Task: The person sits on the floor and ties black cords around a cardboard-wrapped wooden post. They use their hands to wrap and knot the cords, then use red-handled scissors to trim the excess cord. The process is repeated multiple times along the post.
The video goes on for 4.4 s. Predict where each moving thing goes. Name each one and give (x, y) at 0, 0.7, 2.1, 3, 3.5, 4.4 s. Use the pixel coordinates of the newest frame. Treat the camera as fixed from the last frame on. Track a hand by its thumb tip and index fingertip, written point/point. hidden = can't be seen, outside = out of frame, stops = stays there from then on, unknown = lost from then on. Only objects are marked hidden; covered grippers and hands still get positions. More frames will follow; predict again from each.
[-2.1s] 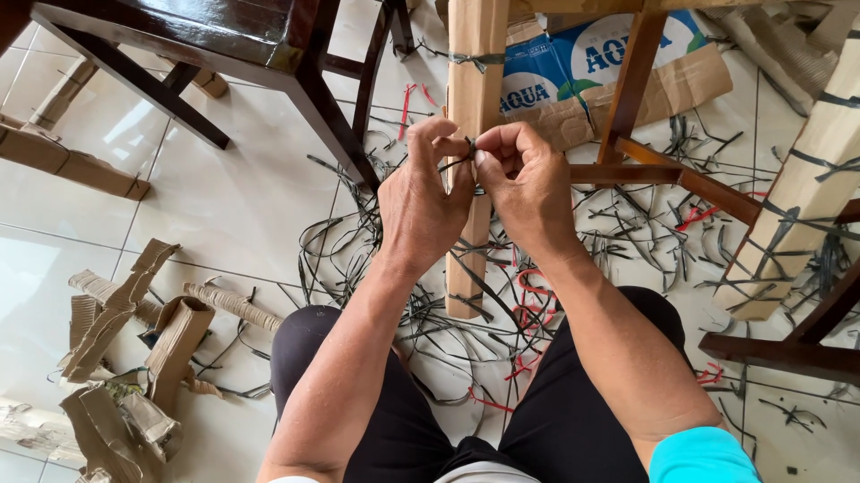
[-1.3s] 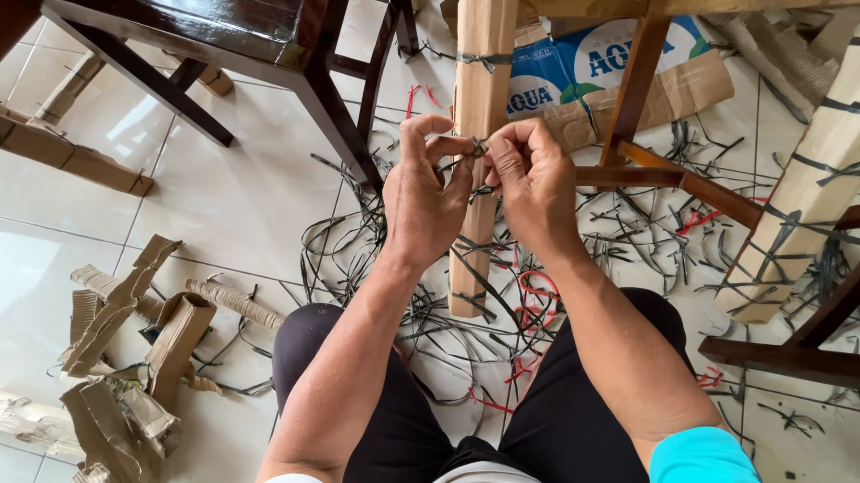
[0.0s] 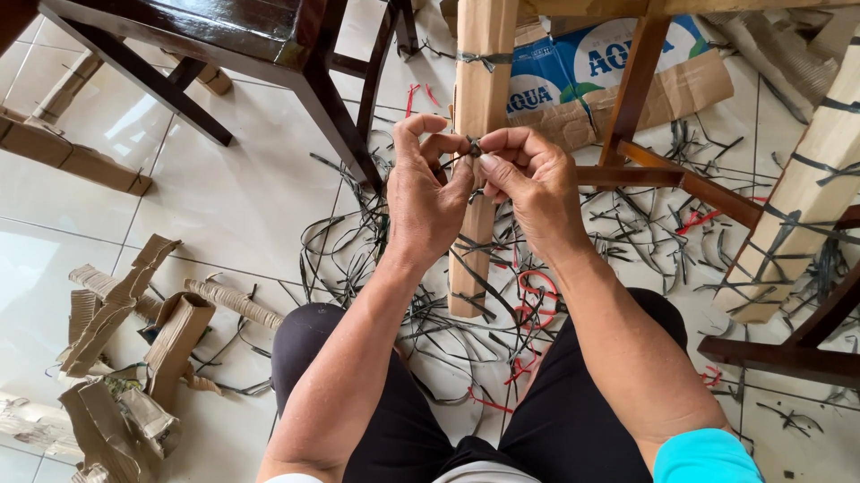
left hand: (463, 165)/(442, 128) (467, 166)/(443, 131) (460, 144)/(453, 154) (467, 140)/(481, 161) (471, 165)/(473, 174) (470, 140)/(459, 156)
right hand: (482, 154)/(485, 141) (486, 157)/(488, 151) (526, 125)/(520, 140) (484, 171)/(486, 183) (561, 233)/(561, 235) (551, 306)/(548, 325)

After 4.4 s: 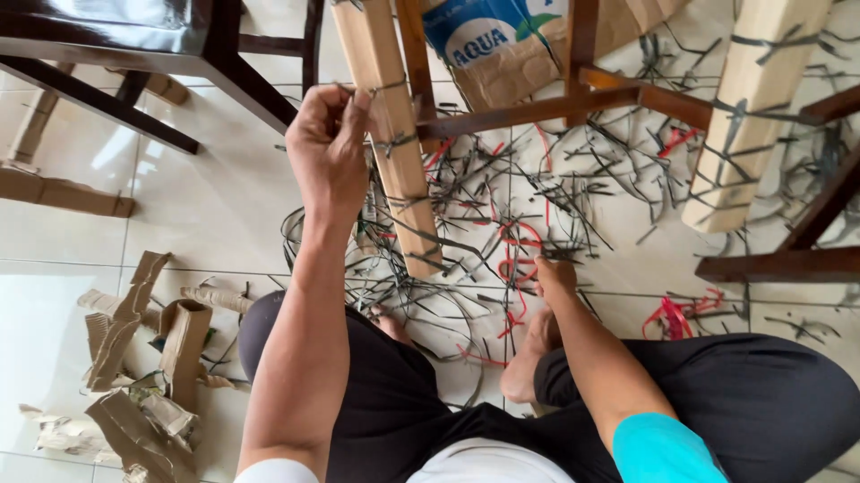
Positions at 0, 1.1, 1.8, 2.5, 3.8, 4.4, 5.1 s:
red-handled scissors: (520, 244) (554, 224) (465, 284) (480, 271) (478, 306) (498, 282) (475, 205)
left hand: (364, 91)/(360, 111) (371, 106)/(373, 106) (368, 111)/(372, 106) (371, 112)/(374, 107) (367, 118)/(375, 117) (372, 119)/(382, 122) (360, 118)/(365, 115)
right hand: (538, 255)/(539, 275) (557, 251)/(560, 233) (515, 250)/(467, 225) (502, 268)/(460, 243) (482, 323)/(455, 266) (477, 292)/(457, 239) (464, 225)/(447, 194)

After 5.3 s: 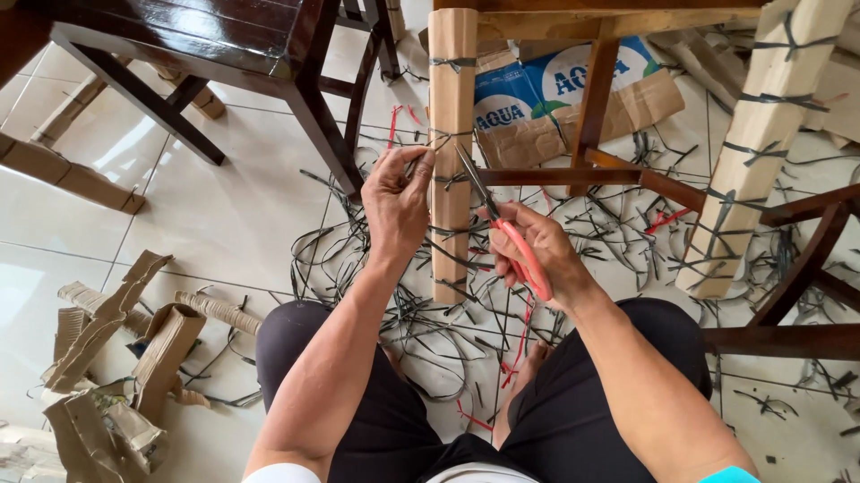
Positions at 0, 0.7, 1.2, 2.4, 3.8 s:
red-handled scissors: (501, 225) (488, 207) (540, 258) (585, 325) hidden
black cord: (437, 144) (435, 150) (372, 160) (220, 182) (460, 289)
left hand: (430, 152)/(432, 149) (435, 160)/(440, 161) (370, 173)/(379, 160) (219, 180)/(226, 174) (447, 296)/(452, 298)
right hand: (494, 238)/(485, 215) (480, 213)/(472, 198) (525, 268)/(527, 239) (583, 316)/(596, 312) (457, 318)/(449, 318)

